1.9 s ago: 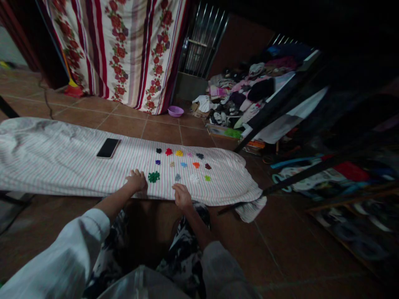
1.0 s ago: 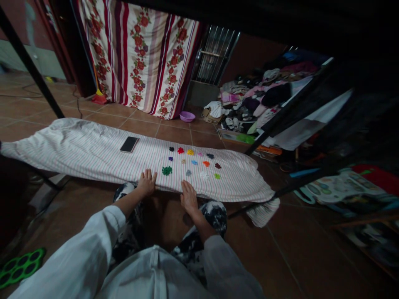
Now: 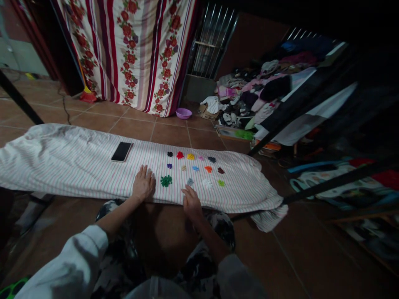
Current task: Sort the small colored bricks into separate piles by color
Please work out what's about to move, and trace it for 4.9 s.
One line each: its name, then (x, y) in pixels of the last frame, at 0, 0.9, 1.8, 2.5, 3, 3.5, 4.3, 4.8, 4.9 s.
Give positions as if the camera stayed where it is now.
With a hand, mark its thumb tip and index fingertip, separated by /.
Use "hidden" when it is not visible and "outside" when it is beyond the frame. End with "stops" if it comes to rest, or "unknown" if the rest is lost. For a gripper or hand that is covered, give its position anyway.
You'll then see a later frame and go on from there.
right hand: (186, 197)/(181, 191) (175, 167)/(171, 162) (170, 166)/(166, 162) (167, 166)/(164, 163) (181, 164)/(179, 160) (184, 170)/(183, 165) (180, 168)/(179, 167) stops

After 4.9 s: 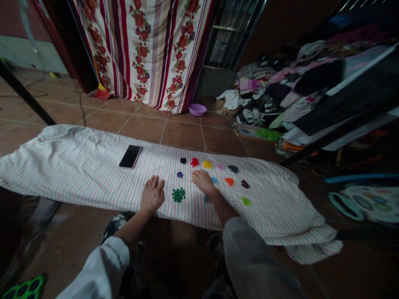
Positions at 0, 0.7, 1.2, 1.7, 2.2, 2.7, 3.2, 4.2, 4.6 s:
right hand: (193, 179)/(191, 176) (191, 180)/(190, 176) (191, 179)/(190, 176) (192, 172)/(189, 170) (187, 169)/(183, 170) (189, 167)/(184, 166) (194, 182)/(195, 173) (213, 179)/(211, 173) (217, 186)/(215, 180)

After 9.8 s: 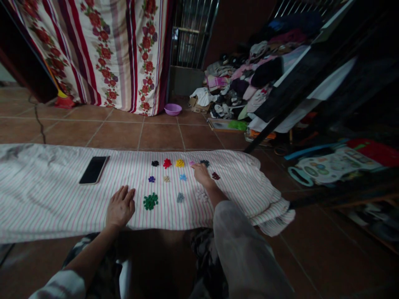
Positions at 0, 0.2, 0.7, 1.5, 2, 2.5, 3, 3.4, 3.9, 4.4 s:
right hand: (197, 170)/(191, 167) (198, 169)/(192, 166) (215, 179)/(209, 175) (209, 179)/(204, 174) (202, 185)/(196, 180) (213, 180)/(207, 178) (202, 164)/(199, 164) (201, 164)/(199, 164) (207, 163)/(203, 163) (215, 164)/(208, 164)

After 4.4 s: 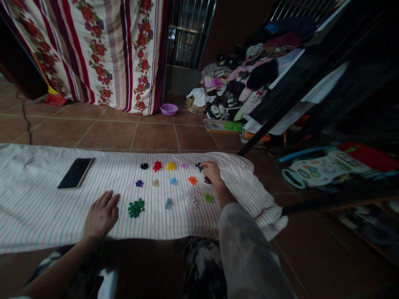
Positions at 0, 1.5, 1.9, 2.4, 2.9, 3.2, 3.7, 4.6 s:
black smartphone in a light case: (75, 174) (75, 174) (75, 174) (75, 174) (75, 174) (75, 174) (78, 172) (75, 184)
left hand: (114, 206)/(118, 196) (109, 211)/(113, 199) (109, 223)/(110, 208) (101, 245)/(106, 224) (87, 224)/(90, 222) (58, 211)/(51, 202) (70, 185)/(47, 178) (65, 200)/(49, 194)
right hand: (206, 167)/(200, 167) (160, 238)/(152, 231) (160, 246)/(155, 232) (161, 251)/(155, 233) (162, 249)/(156, 231) (163, 247)/(158, 229) (167, 240)/(161, 227) (166, 238)/(161, 226)

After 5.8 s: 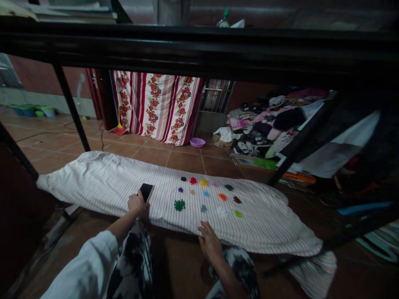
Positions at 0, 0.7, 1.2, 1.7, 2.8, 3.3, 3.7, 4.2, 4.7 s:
black smartphone in a light case: (145, 194) (169, 214) (193, 258) (188, 274) (183, 262) (179, 248) (182, 253) (182, 253) (187, 243)
left hand: (147, 203)/(139, 194) (170, 214)/(167, 213) (194, 288)/(187, 255) (175, 268)/(186, 279) (169, 243)/(199, 265) (167, 236)/(194, 248) (171, 234)/(196, 250) (170, 237)/(196, 253) (175, 230)/(201, 247)
right hand: (204, 238)/(197, 229) (200, 224)/(198, 218) (202, 231)/(198, 228) (207, 235)/(192, 224) (214, 240)/(198, 226) unknown

